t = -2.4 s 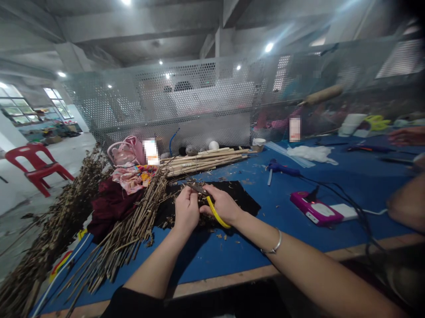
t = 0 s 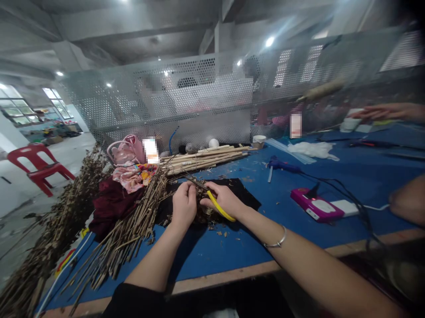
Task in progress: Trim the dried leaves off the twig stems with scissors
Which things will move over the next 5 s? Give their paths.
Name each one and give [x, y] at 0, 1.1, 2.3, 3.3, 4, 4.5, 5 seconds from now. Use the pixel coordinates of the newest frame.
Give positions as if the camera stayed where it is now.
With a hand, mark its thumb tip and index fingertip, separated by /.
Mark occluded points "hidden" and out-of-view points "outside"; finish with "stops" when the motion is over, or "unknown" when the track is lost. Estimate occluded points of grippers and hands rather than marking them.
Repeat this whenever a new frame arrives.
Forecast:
right hand: [201, 202]/[203, 191] [200, 202]/[203, 190] [203, 203]/[205, 193] [200, 208]/[201, 187] [198, 211]/[201, 189] [200, 206]/[203, 190] [199, 206]/[202, 191]

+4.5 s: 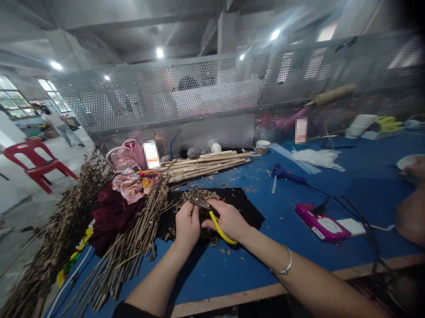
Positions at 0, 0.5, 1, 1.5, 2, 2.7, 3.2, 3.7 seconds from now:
scissors with red and yellow handles: [211, 212] [211, 211] [220, 201] [221, 201] [225, 200] [211, 210] [211, 212] [211, 205]
short dried twig: [197, 206] [199, 205] [206, 206] [210, 208] [210, 207] [197, 204] stops
left hand: [196, 205]/[201, 209] [199, 205]/[204, 209] [205, 210]/[206, 208] [209, 212]/[210, 213] [210, 212]/[211, 212] [199, 202]/[200, 202] [197, 205]/[200, 203] [201, 204]/[199, 211]
right hand: [203, 223]/[205, 205] [202, 223]/[205, 206] [210, 208]/[209, 197] [212, 207]/[210, 198] [212, 209]/[213, 195] [201, 227]/[204, 201] [201, 227]/[204, 206] [206, 214]/[209, 200]

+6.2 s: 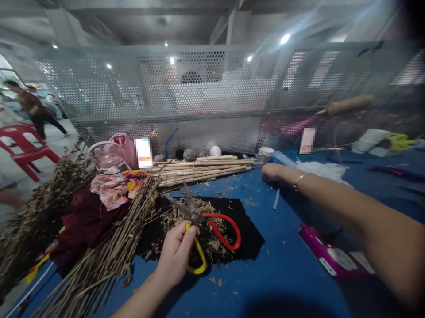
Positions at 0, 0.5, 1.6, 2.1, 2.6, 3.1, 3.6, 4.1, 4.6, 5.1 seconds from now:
scissors with red and yellow handles: [200, 223] [201, 225] [202, 227] [202, 227] [202, 226] [202, 226] [207, 234] [220, 295] [211, 299] [209, 283]
left hand: [194, 228]/[197, 238] [197, 229]/[199, 241] [196, 232]/[198, 246] [196, 233]/[197, 247] [196, 232]/[196, 247] [196, 231]/[198, 243] [198, 235]/[204, 245] [203, 294]/[215, 309] [196, 288]/[201, 283] [190, 275]/[197, 271]

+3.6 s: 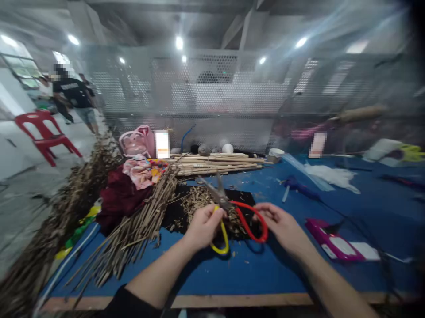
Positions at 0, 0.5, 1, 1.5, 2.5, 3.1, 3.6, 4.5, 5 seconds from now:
scissors with red and yellow handles: [229, 210] [241, 253] [238, 249] [235, 240] [260, 186] [250, 188] [249, 192] [237, 200] [232, 203]
short dried twig with leaves: hidden hidden hidden hidden hidden [203, 188] [216, 193] [214, 195] [216, 199]
left hand: [223, 210]/[225, 220] [231, 247]/[237, 263] [227, 240]/[227, 242] [222, 232]/[224, 234] [179, 198]/[179, 199] [200, 191]/[204, 190] [215, 197]/[218, 195] [211, 197]/[211, 193] [217, 199]/[216, 190]
right hand: [255, 214]/[250, 209] [259, 270]/[247, 259] [252, 287]/[229, 264] [256, 262]/[236, 250] [256, 186]/[245, 177] [242, 186]/[240, 178] [240, 191]/[239, 181] [225, 202]/[226, 189] [219, 205]/[219, 193]

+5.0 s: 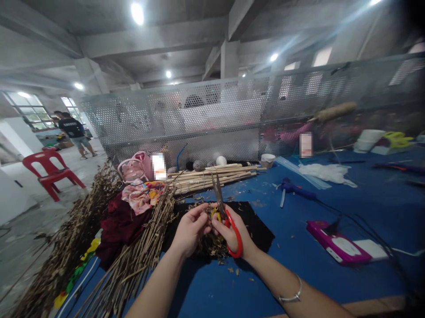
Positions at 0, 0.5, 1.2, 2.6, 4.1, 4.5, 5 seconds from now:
scissors with red and yellow handles: [224, 216] [230, 212] [235, 207] [216, 226] [216, 226] [216, 223] [217, 222]
short dried twig with leaves: [209, 214] [213, 219] [200, 205] [206, 220] stops
left hand: [209, 214]/[209, 205] [215, 218]/[214, 215] [201, 214]/[202, 204] [207, 217]/[210, 229] [205, 215]/[206, 226] stops
right hand: [212, 220]/[211, 207] [218, 212]/[219, 202] [224, 208]/[224, 198] [206, 244]/[207, 214] [209, 242]/[209, 215] [210, 235]/[210, 215] [210, 239]/[210, 212]

